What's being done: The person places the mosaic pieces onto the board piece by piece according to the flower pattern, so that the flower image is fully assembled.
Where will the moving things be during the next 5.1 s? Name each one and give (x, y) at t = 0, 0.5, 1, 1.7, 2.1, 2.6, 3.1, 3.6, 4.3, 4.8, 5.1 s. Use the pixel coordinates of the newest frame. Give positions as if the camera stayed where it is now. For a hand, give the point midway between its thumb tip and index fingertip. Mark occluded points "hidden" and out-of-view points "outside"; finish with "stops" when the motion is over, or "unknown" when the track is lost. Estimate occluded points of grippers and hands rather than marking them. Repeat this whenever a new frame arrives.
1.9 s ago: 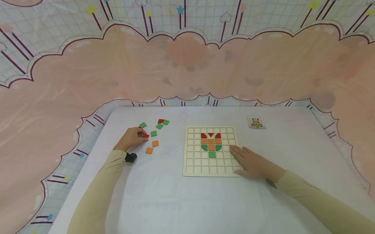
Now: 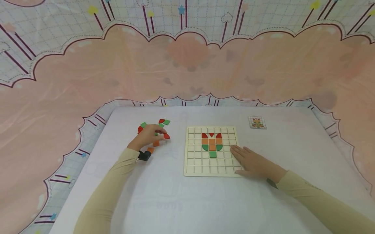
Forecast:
red quarter-circle tile: (166, 136) (187, 143) (198, 149) (203, 154) stops
left hand: (162, 137) (183, 143) (194, 150) (200, 155) (199, 155) (200, 156) (200, 155) (200, 155) (191, 150) (164, 135) (148, 132)

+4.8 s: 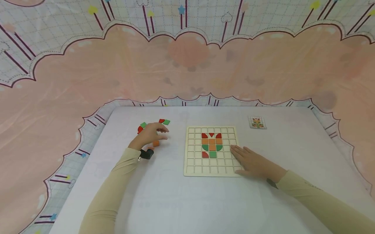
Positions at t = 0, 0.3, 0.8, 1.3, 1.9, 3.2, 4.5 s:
red quarter-circle tile: (141, 132) (141, 132) (141, 132) (142, 133) (147, 136) (147, 136) (150, 136)
left hand: (164, 135) (148, 132) (138, 133) (138, 134) (143, 137) (143, 138) (147, 137)

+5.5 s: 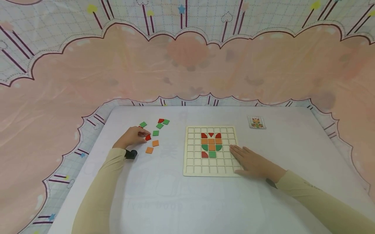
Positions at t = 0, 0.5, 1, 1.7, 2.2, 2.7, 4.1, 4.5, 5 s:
red quarter-circle tile: (148, 138) (153, 138) (169, 138) (196, 144) (209, 150) (217, 153) (221, 155) stops
left hand: (145, 138) (151, 138) (166, 139) (193, 146) (206, 151) (215, 154) (217, 156) (215, 155) (213, 153)

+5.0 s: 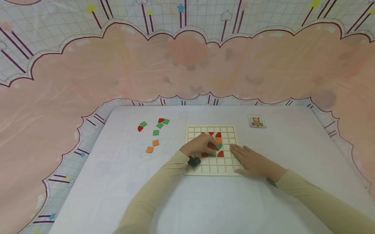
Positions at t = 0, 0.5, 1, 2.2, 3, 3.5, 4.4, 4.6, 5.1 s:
green square tile: (156, 133) (156, 133) (156, 133) (156, 133) (156, 132) (157, 132) (188, 144) (193, 147) (197, 152)
left hand: (213, 152) (197, 144) (177, 139) (155, 131) (151, 133) (152, 132) (184, 145) (188, 148) (193, 153)

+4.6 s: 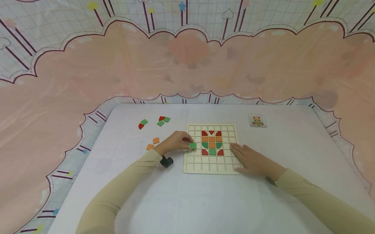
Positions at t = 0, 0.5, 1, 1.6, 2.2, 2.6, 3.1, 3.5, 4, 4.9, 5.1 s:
green square tile: (193, 146) (198, 151) stops
green square tile: (161, 124) (161, 124) (161, 124) (161, 124) (161, 124) (161, 124) (161, 123) (166, 127) (165, 127) (166, 128) (168, 127)
left hand: (189, 146) (193, 151) (193, 152) (191, 150) (167, 124) (160, 122) (158, 124) (162, 128) (161, 129) (162, 129) (164, 129)

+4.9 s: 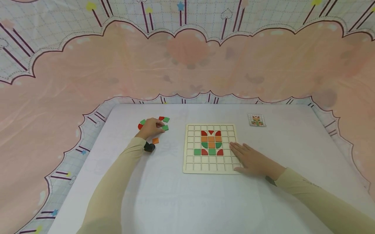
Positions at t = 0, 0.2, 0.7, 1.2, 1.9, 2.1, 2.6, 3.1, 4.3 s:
green square tile: (165, 128) (168, 128) (186, 135) (205, 145) (224, 150) (227, 150) stops
left hand: (161, 129) (164, 129) (182, 136) (201, 146) (220, 151) (222, 151) (222, 152) (221, 152) (193, 145)

